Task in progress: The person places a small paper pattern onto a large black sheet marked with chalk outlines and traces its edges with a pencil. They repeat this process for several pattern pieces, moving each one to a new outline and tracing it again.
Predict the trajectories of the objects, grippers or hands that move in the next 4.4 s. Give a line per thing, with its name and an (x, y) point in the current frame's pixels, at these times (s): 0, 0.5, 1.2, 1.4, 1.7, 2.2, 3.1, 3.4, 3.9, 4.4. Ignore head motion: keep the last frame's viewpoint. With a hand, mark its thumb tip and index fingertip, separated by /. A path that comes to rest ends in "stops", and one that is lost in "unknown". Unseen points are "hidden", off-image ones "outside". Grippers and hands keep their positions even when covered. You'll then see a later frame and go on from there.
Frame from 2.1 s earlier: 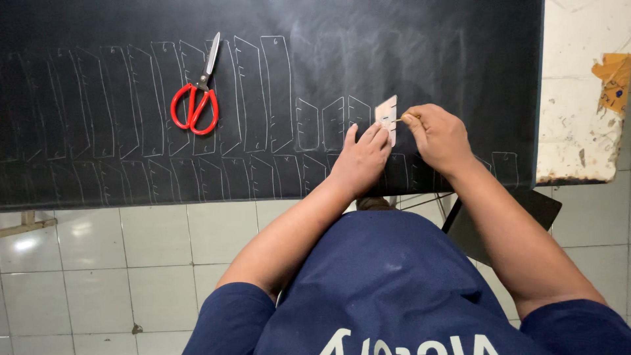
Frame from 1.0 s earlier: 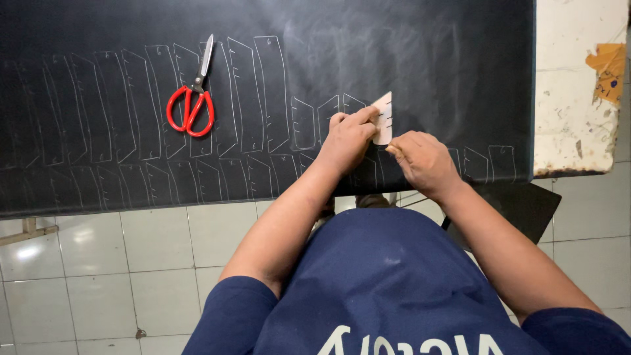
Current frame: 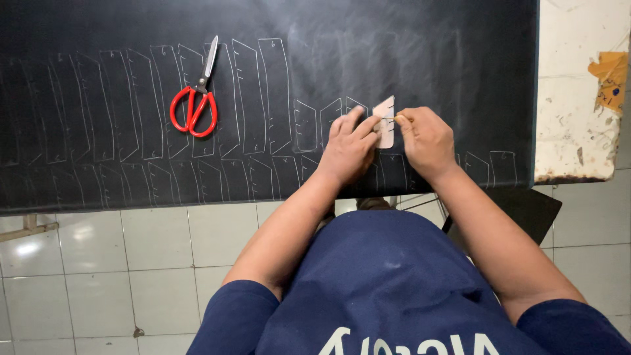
small pale pink paper pattern: (385, 122) (385, 123) (385, 118) (426, 103) (407, 114) (405, 121) (404, 121) stops
short yellowish pencil: (400, 118) (412, 125) hidden hidden hidden hidden hidden hidden hidden (441, 120)
left hand: (370, 149)/(378, 134) (371, 149)/(379, 134) (374, 146)/(375, 121) (371, 147)/(376, 125) (389, 146)/(393, 122) (387, 147)/(395, 130) (387, 146)/(391, 130) (398, 144)/(399, 130) (397, 147)/(398, 134) (399, 150)/(399, 142)
right hand: (398, 117)/(400, 117) (410, 123)/(405, 121) (393, 121)/(399, 117) (418, 121)/(429, 112) (419, 132)/(421, 113) (412, 142)/(416, 123) (411, 142)/(414, 123) (411, 142)/(415, 123) (412, 143)/(415, 124) (430, 122)/(431, 108)

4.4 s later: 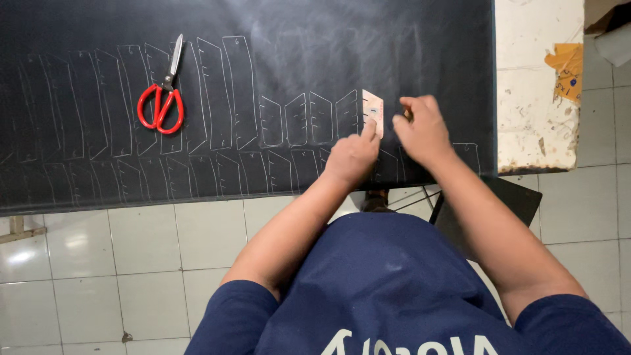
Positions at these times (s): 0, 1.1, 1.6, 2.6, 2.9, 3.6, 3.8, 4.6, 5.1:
short yellowish pencil: (408, 114) (366, 125) (371, 113) (370, 91) (373, 86) (391, 134) (386, 141) (390, 110) (396, 126)
left hand: (371, 145)/(372, 139) (381, 154)/(373, 135) (382, 148)/(371, 122) (375, 144)/(377, 131) (373, 143)/(376, 136) (358, 135)/(368, 133) (359, 134)/(368, 133) (356, 135)/(366, 133) (364, 132)/(365, 121)
right hand: (397, 116)/(398, 103) (366, 126)/(361, 121) (371, 113)/(372, 114) (369, 88)/(369, 87) (373, 85)/(375, 82) (389, 138)/(391, 135) (381, 142)/(383, 139) (387, 111)/(387, 110) (390, 125)/(382, 120)

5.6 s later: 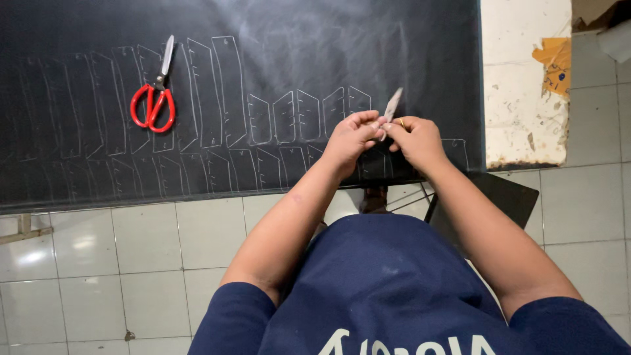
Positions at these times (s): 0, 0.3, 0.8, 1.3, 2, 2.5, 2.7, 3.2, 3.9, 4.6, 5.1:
short yellowish pencil: (404, 124) (412, 116) (412, 128) (411, 130) (403, 93) (378, 112) (378, 112) (387, 88) (405, 89) (406, 96) (406, 99)
left hand: (375, 123)/(377, 116) (373, 136)/(374, 120) (374, 135)/(376, 117) (377, 136)/(375, 118) (392, 143)/(383, 120) (391, 150)/(384, 124) (393, 149)/(386, 124) (390, 147)/(388, 131) (389, 147)/(388, 133) (386, 148)/(387, 135) (384, 148)/(387, 134)
right hand: (387, 126)/(386, 128) (398, 120)/(402, 117) (398, 130)/(397, 117) (397, 131)/(396, 117) (405, 100)/(405, 99) (376, 112)/(381, 112) (376, 110)/(380, 112) (384, 88)/(386, 87) (400, 90)/(403, 89) (408, 94)/(410, 93) (408, 101)/(408, 99)

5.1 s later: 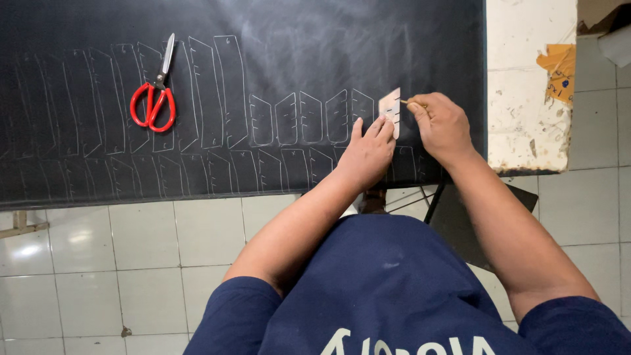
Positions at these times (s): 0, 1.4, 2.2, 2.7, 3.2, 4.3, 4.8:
small pale pink paper pattern: (390, 113) (390, 115) (390, 113) (390, 115) (389, 115) (407, 112) (409, 116)
short yellowish pencil: (409, 103) (408, 124) (389, 139) (407, 110) (415, 106) (432, 125) (435, 131)
left hand: (386, 151)/(389, 137) (375, 129)/(381, 132) (377, 129)/(378, 130) (382, 135)/(381, 129) (379, 133)/(381, 132) (394, 134)/(397, 114) (398, 138)/(399, 121)
right hand: (411, 105)/(412, 103) (411, 128)/(411, 126) (385, 141)/(387, 137) (407, 108)/(407, 108) (420, 101)/(413, 109) (418, 126)/(418, 116) (421, 131)/(420, 120)

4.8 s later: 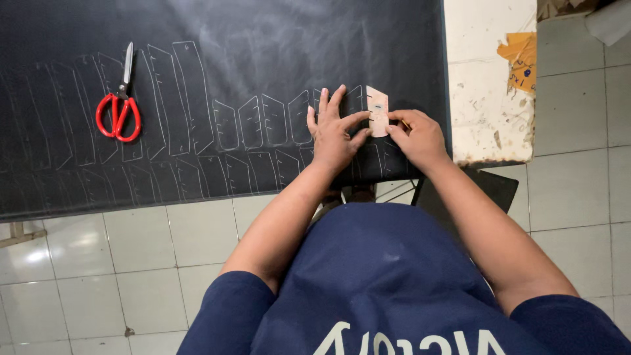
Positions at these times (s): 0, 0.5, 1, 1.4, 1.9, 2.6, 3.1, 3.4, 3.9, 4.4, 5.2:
short yellowish pencil: (404, 126) (402, 128) (402, 130) (402, 103) (371, 117) (378, 99) (380, 88) (378, 79) (396, 93) (393, 136) (394, 113)
left hand: (369, 134)/(368, 117) (368, 133)/(368, 116) (368, 133)/(367, 118) (379, 141)/(379, 133) (384, 148)/(378, 124) (389, 144)/(378, 119) (386, 142)/(382, 127) (381, 140)/(381, 133) (371, 134)/(379, 129) (369, 128)/(371, 125) (366, 129)/(370, 126)
right hand: (390, 127)/(389, 115) (387, 129)/(388, 117) (387, 130)/(386, 117) (402, 107)/(397, 101) (370, 116)/(372, 120) (374, 101)/(376, 100) (376, 89)/(379, 88) (373, 80)/(374, 79) (396, 89)/(399, 90) (389, 138)/(393, 135) (390, 113)/(391, 114)

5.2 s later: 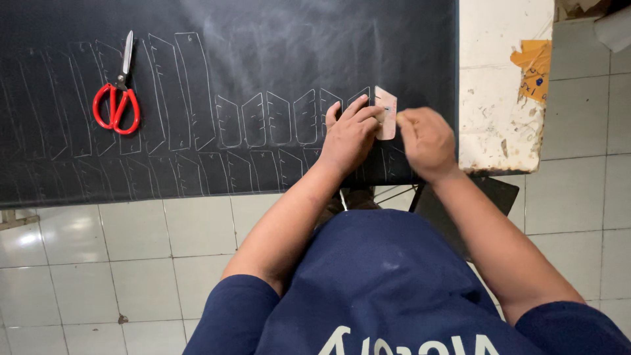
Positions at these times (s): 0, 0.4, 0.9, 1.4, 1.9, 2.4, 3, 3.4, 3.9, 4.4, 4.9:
small pale pink paper pattern: (386, 113) (385, 112) (384, 113) (426, 108) (409, 115) (409, 114) (408, 114) (408, 114) (407, 113) (406, 108) (410, 113)
short yellowish pencil: (403, 117) (394, 111) (404, 130) (450, 118) (429, 127) (433, 134) (432, 134) (431, 135) (428, 103) (403, 120) (421, 90)
left hand: (373, 131)/(377, 129) (371, 131)/(376, 127) (382, 122)/(376, 110) (381, 126)/(387, 119) (399, 136)/(398, 113) (397, 133)/(398, 114) (397, 133)/(398, 113) (396, 134)/(397, 115) (405, 152)/(402, 124) (406, 153)/(404, 127) (415, 151)/(410, 132)
right hand: (399, 118)/(400, 118) (393, 111)/(393, 111) (395, 130)/(394, 119) (428, 119)/(435, 117) (418, 131)/(421, 117) (418, 135)/(419, 116) (418, 135)/(418, 116) (416, 135)/(418, 116) (429, 105)/(425, 102) (403, 117)/(405, 117) (420, 86)/(420, 87)

